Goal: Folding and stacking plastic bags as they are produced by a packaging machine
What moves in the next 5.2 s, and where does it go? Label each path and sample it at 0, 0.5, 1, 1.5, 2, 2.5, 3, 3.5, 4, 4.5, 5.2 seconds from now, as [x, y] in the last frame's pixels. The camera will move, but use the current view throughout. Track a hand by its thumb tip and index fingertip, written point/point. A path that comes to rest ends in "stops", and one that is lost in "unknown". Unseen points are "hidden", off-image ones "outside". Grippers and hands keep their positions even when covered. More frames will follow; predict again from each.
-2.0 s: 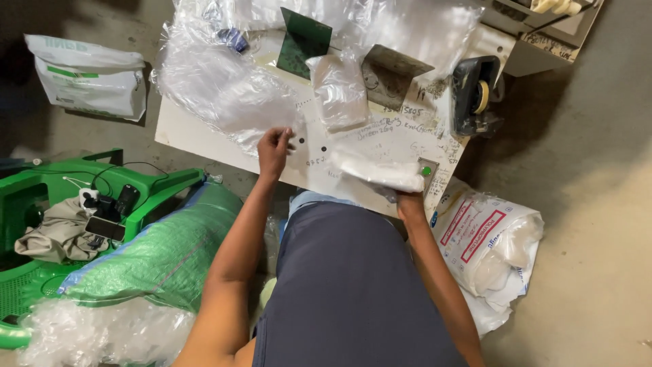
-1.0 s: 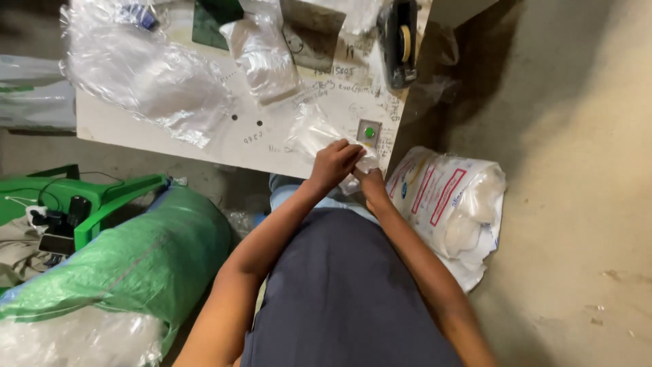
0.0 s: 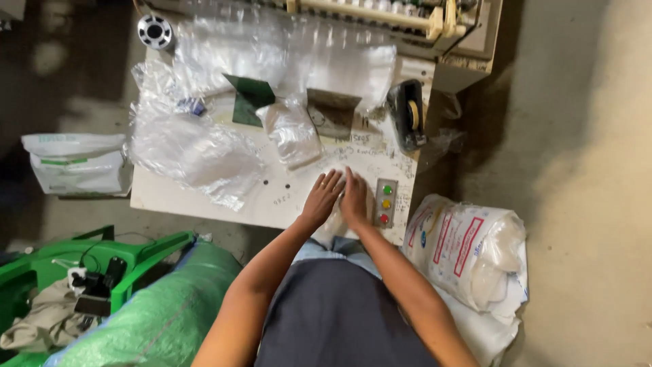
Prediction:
folded bundle of clear plastic bags: [338, 204] [328, 215] [321, 210] [330, 210] [321, 192] [330, 189] [331, 189] [328, 204] [290, 130] [287, 121] [281, 127]
left hand: [335, 197]/[343, 183] [328, 212]/[330, 192] [322, 190]/[325, 188] [326, 199]/[319, 190] [324, 197]/[313, 193] [335, 202]/[329, 194] [345, 197]/[344, 191] [319, 192]/[320, 183] [258, 119]/[255, 127] [288, 130]/[266, 110] [294, 210]/[288, 191]
right hand: [346, 193]/[347, 170] [328, 218]/[341, 180] [323, 210]/[325, 194] [334, 201]/[338, 190] [425, 139]/[429, 140] [424, 152]/[429, 162] [354, 184]/[355, 196] [330, 199]/[344, 206] [301, 129]/[318, 120] [277, 127]/[311, 123] [335, 188]/[335, 211]

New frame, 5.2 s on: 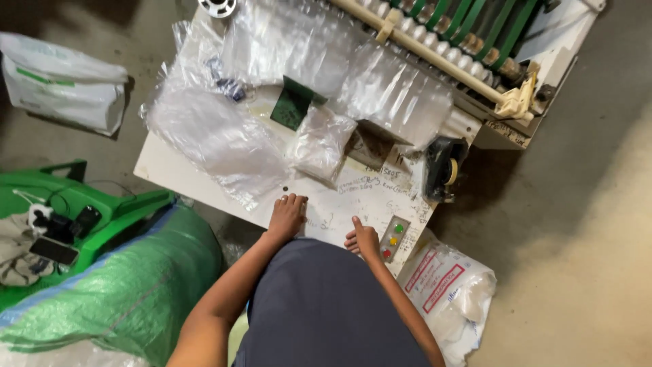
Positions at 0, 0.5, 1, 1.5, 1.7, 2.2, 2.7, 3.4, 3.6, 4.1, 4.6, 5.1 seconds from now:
stack of clear plastic bags: [397, 97] [397, 97] [397, 97] [397, 97] [397, 97] [397, 97] [391, 104] [492, 182] [444, 218] [379, 279] [381, 252] [367, 230]
stack of clear plastic bags: [288, 46] [288, 46] [288, 46] [288, 46] [288, 46] [288, 46] [287, 47] [363, 208] [344, 203] [362, 203] stops
left hand: [304, 220]/[304, 201] [304, 220]/[300, 200] [304, 218]/[301, 201] [304, 218]/[301, 201] [306, 213]/[303, 201] [250, 84]/[264, 90] [273, 38]/[283, 43] [354, 195]/[349, 178] [344, 181]/[324, 170] [377, 269]/[355, 257] [366, 244]/[359, 222] [376, 229]/[372, 220]
right hand: [355, 217]/[347, 237] [356, 222]/[347, 236] [355, 221]/[347, 234] [356, 220]/[348, 234] [356, 219]/[348, 234] [379, 196]/[383, 192] [418, 114]/[416, 128] [505, 195]/[536, 181] [453, 238]/[481, 225] [398, 270]/[406, 249] [414, 251]/[396, 234] [364, 248]/[369, 225]

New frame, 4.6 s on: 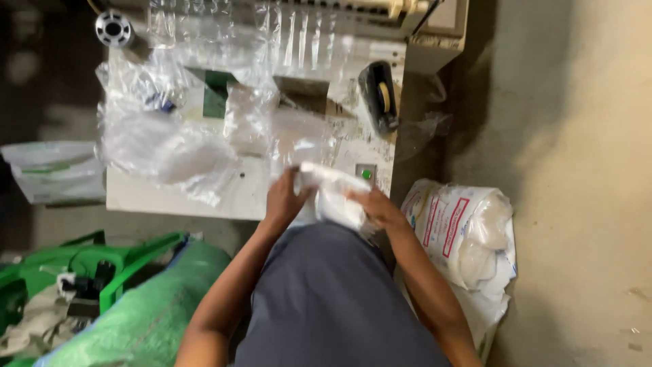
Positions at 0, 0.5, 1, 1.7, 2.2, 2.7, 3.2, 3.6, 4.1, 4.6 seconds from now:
stack of clear plastic bags: [336, 192] [313, 172] [339, 160] [308, 163] [322, 161] [314, 152] [328, 187] stops
stack of clear plastic bags: [301, 141] [301, 141] [301, 141] [301, 141] [301, 141] [301, 141] [291, 144] [297, 146] [326, 210] [321, 187]
left hand: [315, 187]/[299, 168] [307, 164]/[307, 160] [211, 161]/[215, 173] [243, 155]/[242, 155] [269, 153]/[277, 157] [300, 163]/[299, 158] [277, 160]/[249, 157] [295, 153]/[294, 153] [298, 194]/[304, 204] [295, 188]/[273, 161]
right hand: [359, 174]/[345, 168] [305, 188]/[308, 168] [318, 165]/[333, 151] [283, 173]/[290, 153] [288, 184]/[290, 159] [334, 170]/[323, 165] [359, 166]/[357, 156] [326, 131]/[316, 136] [320, 194]/[320, 195] [326, 187]/[338, 178]

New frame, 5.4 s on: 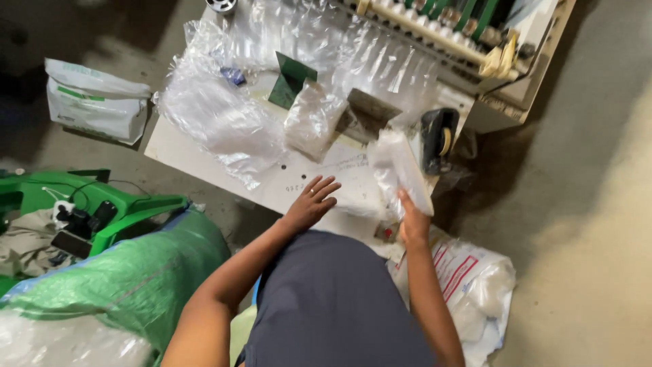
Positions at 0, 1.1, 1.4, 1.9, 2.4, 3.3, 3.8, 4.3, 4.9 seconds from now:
stack of clear plastic bags: [357, 202] [343, 213] [342, 203] [375, 190] [334, 197] [366, 206] [346, 188] [345, 203] [332, 212]
stack of clear plastic bags: [399, 173] [337, 192] [327, 185] [357, 179] [321, 181] [411, 222] [379, 191] [356, 184] [344, 198]
left hand: [335, 203]/[333, 203] [330, 212]/[332, 182] [325, 202]/[295, 168] [258, 145]/[257, 157] [302, 170]/[302, 167] [389, 222]/[393, 217] [389, 218]/[395, 212] [347, 189]/[359, 177] [343, 189]/[341, 183]
right hand: [398, 189]/[412, 184] [325, 196]/[348, 191] [341, 205]/[356, 193] [377, 207]/[406, 194] [343, 209]/[360, 182] [372, 226]/[385, 217] [371, 212]/[377, 202] [353, 193]/[362, 175] [341, 199]/[368, 170]

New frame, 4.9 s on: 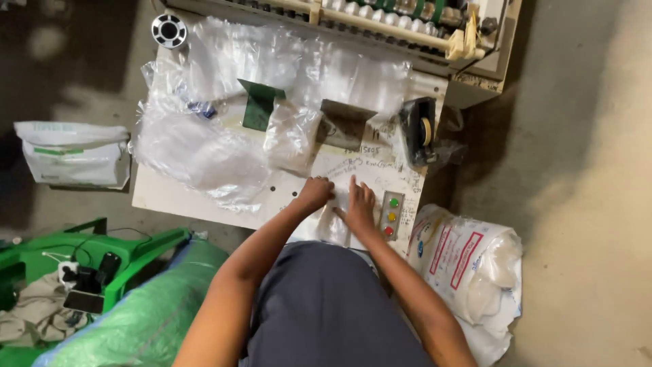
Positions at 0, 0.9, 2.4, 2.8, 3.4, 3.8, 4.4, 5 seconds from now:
stack of clear plastic bags: [328, 219] [337, 217] [333, 197] [344, 217] [291, 121] [297, 124] [291, 130] [291, 130]
stack of clear plastic bags: [328, 219] [337, 217] [333, 197] [344, 217] [291, 121] [297, 124] [291, 130] [291, 130]
left hand: [333, 196]/[330, 191] [333, 200]/[328, 188] [347, 205]/[349, 204] [323, 194]/[316, 188] [287, 114]/[267, 110] [293, 134]/[271, 114] [277, 166]/[275, 167] [317, 208]/[309, 207]
right hand: [332, 209]/[352, 176] [345, 205]/[349, 189] [361, 198]/[358, 207] [345, 216]/[357, 218] [290, 123]/[310, 137] [291, 137]/[307, 131] [337, 203]/[332, 221] [390, 220]/[392, 223]

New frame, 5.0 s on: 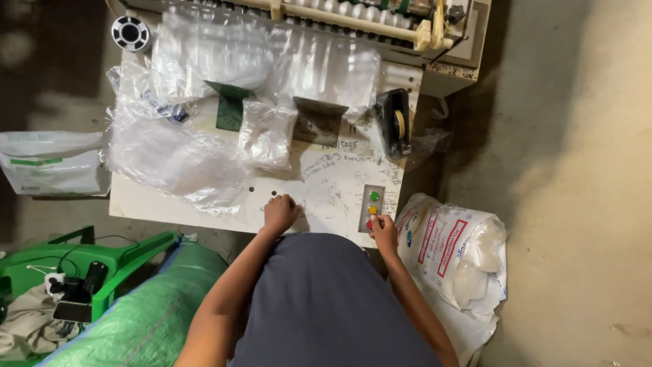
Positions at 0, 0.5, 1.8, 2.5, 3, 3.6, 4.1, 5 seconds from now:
stack of clear plastic bags: [328, 69] [328, 69] [328, 69] [328, 69] [328, 69] [354, 83] [412, 123] [344, 229]
stack of clear plastic bags: [212, 53] [212, 53] [212, 53] [212, 53] [212, 53] [160, 62] [335, 180] [327, 172]
left hand: [300, 208]/[292, 207] [300, 207]/[291, 206] [300, 208]/[292, 209] [317, 179]/[311, 154] [174, 108]/[199, 112] [154, 66]/[155, 77] [328, 165]/[317, 152] [325, 241]/[318, 213]
right hand: [372, 216]/[375, 219] [372, 218]/[374, 219] [386, 226]/[393, 211] [367, 245]/[365, 227] [354, 174]/[359, 165] [381, 102]/[399, 105] [426, 131]/[461, 107] [371, 258]/[376, 232]

